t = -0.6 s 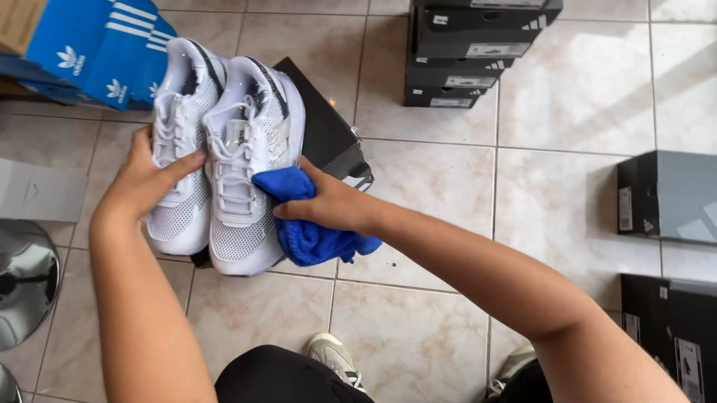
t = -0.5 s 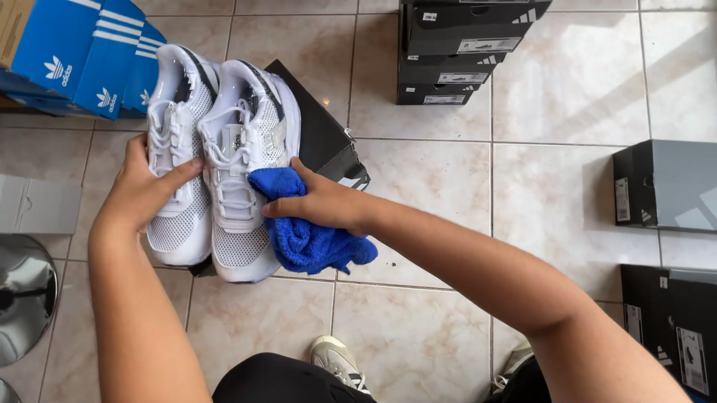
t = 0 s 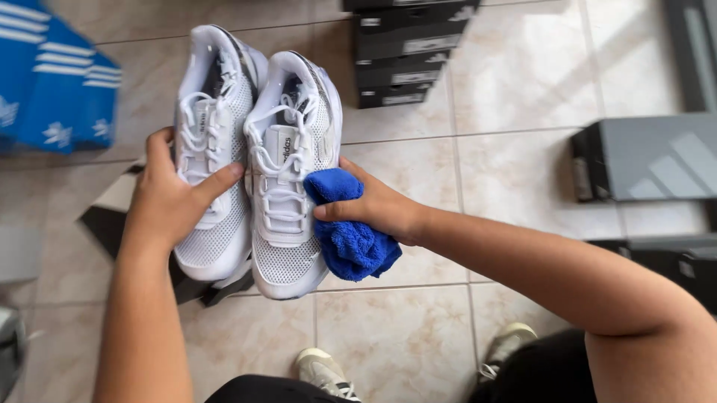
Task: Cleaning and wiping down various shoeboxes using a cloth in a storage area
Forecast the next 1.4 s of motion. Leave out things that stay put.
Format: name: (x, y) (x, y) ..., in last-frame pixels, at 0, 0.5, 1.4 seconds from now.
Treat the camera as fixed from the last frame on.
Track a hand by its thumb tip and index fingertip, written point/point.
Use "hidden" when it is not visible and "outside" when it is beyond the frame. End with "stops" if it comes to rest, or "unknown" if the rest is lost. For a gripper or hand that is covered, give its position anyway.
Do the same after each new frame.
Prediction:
white mesh sneaker: (213, 157) (544, 51) (637, 134)
white mesh sneaker: (291, 174) (588, 111) (641, 171)
blue cloth: (350, 227) (601, 189) (621, 209)
left hand: (235, 175)/(180, 138) (562, 86)/(527, 22) (623, 153)/(636, 100)
right hand: (322, 216)/(313, 169) (597, 151)/(603, 127) (649, 195)/(663, 206)

